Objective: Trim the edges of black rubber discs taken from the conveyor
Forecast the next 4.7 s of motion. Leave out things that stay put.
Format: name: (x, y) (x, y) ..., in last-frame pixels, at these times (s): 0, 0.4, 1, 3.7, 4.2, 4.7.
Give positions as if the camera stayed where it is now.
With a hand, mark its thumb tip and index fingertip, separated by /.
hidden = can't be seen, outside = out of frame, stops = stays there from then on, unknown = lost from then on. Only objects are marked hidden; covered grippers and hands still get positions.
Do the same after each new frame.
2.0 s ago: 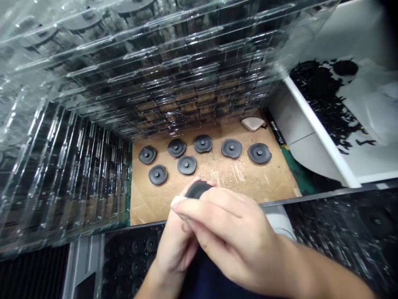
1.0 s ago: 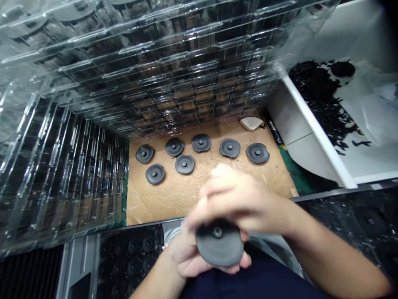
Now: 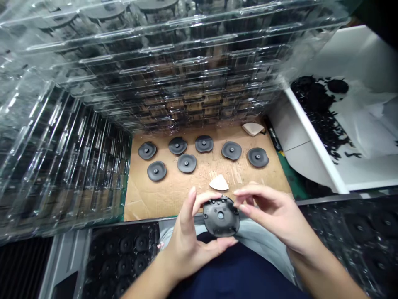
black rubber disc: (221, 217) (221, 241) (241, 234) hidden hidden hidden
black rubber disc: hidden hidden hidden hidden (308, 90) (279, 156)
left hand: (229, 241)/(193, 190) (230, 272)/(197, 184) (249, 273)/(214, 182) unknown
right hand: (237, 207)/(230, 198) (233, 252)/(234, 248) (256, 246)/(266, 249) outside (300, 92)/(306, 86) (290, 135)/(273, 130)

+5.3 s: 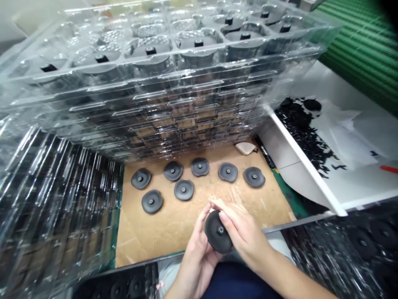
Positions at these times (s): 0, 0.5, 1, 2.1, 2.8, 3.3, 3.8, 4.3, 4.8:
white wedge-shaped sponge: (217, 213) (216, 220) (202, 234) (227, 295) (225, 206) (230, 213) (200, 245) (218, 229) (241, 224)
black rubber disc: (220, 231) (188, 225) (202, 232) hidden (219, 247) (208, 237) (208, 226) (230, 266) (231, 265)
left hand: (206, 230)/(208, 208) (171, 229)/(181, 206) (205, 235)/(202, 211) (223, 246)/(245, 274) (196, 251)/(218, 223) (195, 243)/(202, 209) (217, 250)/(205, 212) (219, 292)/(223, 228) (210, 280)/(223, 230)
right hand: (222, 216)/(208, 204) (215, 221)/(209, 216) (201, 238)/(186, 243) (244, 285)/(222, 298) (228, 211)/(222, 200) (227, 215)/(218, 208) (234, 269)/(207, 255) (249, 236)/(220, 239) (247, 222)/(234, 214)

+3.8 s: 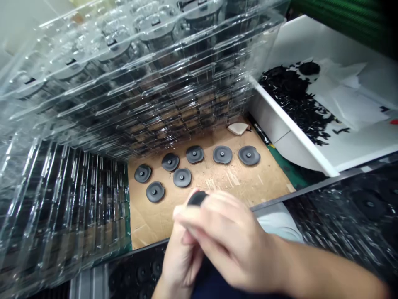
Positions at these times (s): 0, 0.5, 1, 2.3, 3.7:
white wedge-shaped sponge: (178, 213) (198, 199) (236, 199) (200, 222) (199, 209)
black rubber disc: (197, 202) (212, 230) (211, 228) (197, 218) (204, 253)
left hand: (202, 219)/(196, 191) (196, 247)/(210, 202) (189, 240)/(207, 202) (210, 225)/(183, 196) (183, 253)/(212, 222)
right hand: (205, 227)/(184, 219) (223, 200)/(198, 207) (239, 196)/(228, 191) (217, 216)/(202, 201) (209, 206)/(194, 209)

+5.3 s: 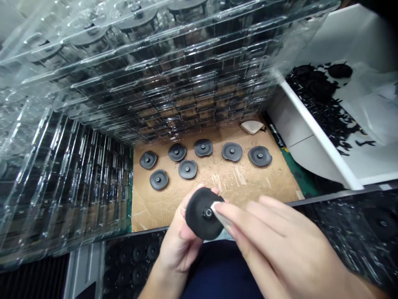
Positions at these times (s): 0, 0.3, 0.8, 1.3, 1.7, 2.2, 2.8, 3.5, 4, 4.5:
white wedge-shaped sponge: (221, 213) (244, 203) (187, 201) (201, 232) (242, 196) (212, 227) (250, 209) (227, 221) (230, 185) (220, 233)
black rubber disc: (206, 213) (205, 210) (197, 223) (203, 228) (209, 233) (217, 241) (207, 216) (203, 216) (212, 222) (211, 219)
left hand: (199, 224)/(204, 194) (211, 226)/(195, 185) (197, 216)/(195, 187) unknown
right hand: (235, 225)/(211, 207) (247, 205)/(234, 194) (201, 217)/(182, 207) (209, 236)/(194, 246) (250, 199)/(237, 194) (232, 222)/(204, 233) (247, 209)/(233, 194) (234, 222)/(213, 218) (236, 186)/(224, 179) (254, 230)/(228, 231)

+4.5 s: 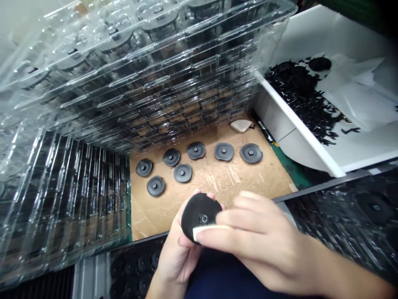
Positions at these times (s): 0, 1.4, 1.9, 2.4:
white wedge-shaped sponge: (207, 231) (190, 233) (184, 199) hidden
right hand: (239, 225)/(214, 228) (207, 231)/(186, 226) (199, 206)/(180, 212) (210, 198)/(194, 206)

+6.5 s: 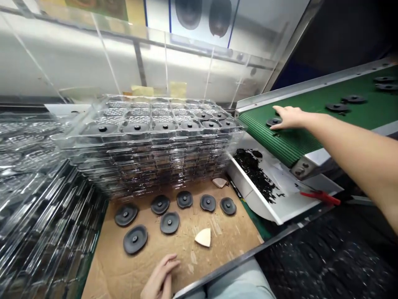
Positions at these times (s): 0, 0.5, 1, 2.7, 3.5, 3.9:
white wedge-shaped sponge: (203, 238) (203, 238) (203, 239) hidden (199, 237) (187, 230)
black rubber disc: (274, 122) (213, 237) hidden (189, 262) (181, 242) (187, 246)
left hand: (168, 270)/(179, 265) (195, 266)/(189, 233) unknown
right hand: (271, 104)/(274, 111) (219, 260)/(203, 221) (200, 253)/(198, 227) (191, 246)/(173, 256) (199, 237)/(192, 232) (195, 227)/(186, 220)

